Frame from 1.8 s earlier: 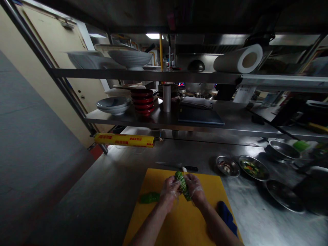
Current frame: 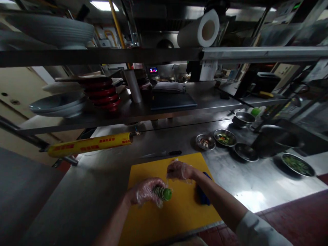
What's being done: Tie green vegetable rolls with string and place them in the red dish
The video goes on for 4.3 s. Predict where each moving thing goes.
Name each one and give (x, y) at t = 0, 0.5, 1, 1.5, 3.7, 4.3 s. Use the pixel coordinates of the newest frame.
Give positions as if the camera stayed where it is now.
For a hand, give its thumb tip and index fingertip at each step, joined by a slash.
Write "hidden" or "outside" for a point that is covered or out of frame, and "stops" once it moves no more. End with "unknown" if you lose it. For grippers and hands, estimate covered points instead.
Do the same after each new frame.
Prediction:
green vegetable roll wound with string: (162, 193) (156, 189) (158, 188) hidden hidden (159, 201)
white string: (167, 181) (166, 177) (167, 176) (169, 175) (167, 180) (167, 184)
left hand: (160, 205)/(163, 191) (162, 186)/(163, 175) (157, 180)/(161, 174) unknown
right hand: (168, 178)/(171, 179) (169, 181)/(171, 185) (171, 178)/(174, 182) (170, 174)/(174, 177) (165, 180)/(167, 184) (170, 185)/(168, 182)

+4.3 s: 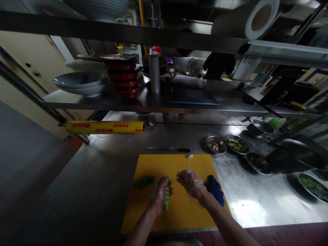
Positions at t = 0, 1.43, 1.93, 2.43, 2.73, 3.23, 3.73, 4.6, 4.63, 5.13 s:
green vegetable roll wound with string: (167, 195) (164, 227) (152, 238) (157, 219) (159, 199) (155, 181) (161, 188) (170, 193) stops
black-handled kitchen knife: (169, 149) (165, 184) (181, 174) (179, 167) stops
white string: (176, 179) (164, 200) (159, 207) (165, 193) (171, 183) (166, 173) (174, 178) stops
left hand: (168, 180)/(167, 181) (164, 207)/(163, 212) (153, 216)/(152, 217) (160, 206)/(158, 194) (162, 185)/(160, 178) (164, 172)/(165, 162) (167, 172)/(168, 169) unknown
right hand: (178, 181)/(176, 177) (169, 204)/(173, 201) (185, 181)/(187, 175) (169, 201)/(162, 187) (175, 188)/(174, 189) (187, 172)/(187, 156) (176, 175)/(175, 183) (176, 181)/(172, 183) (176, 181)/(172, 183) (175, 189)/(171, 192)

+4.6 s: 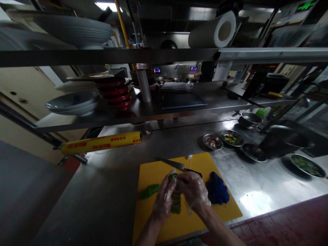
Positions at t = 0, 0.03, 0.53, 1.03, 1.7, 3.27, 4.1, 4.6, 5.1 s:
green vegetable roll wound with string: (175, 195) (175, 195) (174, 196) (176, 200) (176, 205) (179, 207) (176, 201) (178, 202) (180, 207)
right hand: (179, 182)/(176, 185) (180, 182)/(176, 185) (179, 189)/(176, 193) (184, 179)/(189, 182) unknown

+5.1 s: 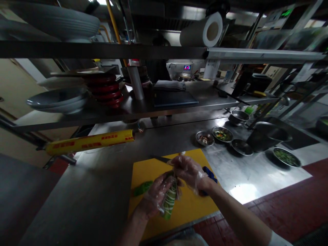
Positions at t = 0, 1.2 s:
green vegetable roll wound with string: (170, 198) (172, 184)
left hand: (174, 178)/(177, 177) (168, 167)/(170, 166)
right hand: (174, 172)/(170, 164) (183, 176)/(181, 184)

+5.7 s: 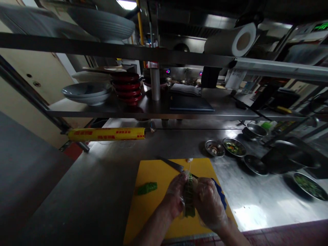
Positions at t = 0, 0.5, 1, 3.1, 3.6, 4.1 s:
green vegetable roll wound with string: (189, 196) (188, 190) (186, 188) (181, 188) stops
white string: (192, 182) (191, 177) (191, 177) (182, 181) (186, 181) (182, 177)
left hand: (190, 175)/(188, 179) (186, 171)/(186, 167) (183, 169)/(186, 166) (182, 168)/(179, 170) (184, 168)/(179, 167) (183, 171)/(179, 166)
right hand: (199, 188)/(195, 189) (194, 184)/(194, 180) (195, 182)/(192, 186) (180, 204)/(183, 176) (185, 192)/(188, 174) (187, 184)/(183, 190)

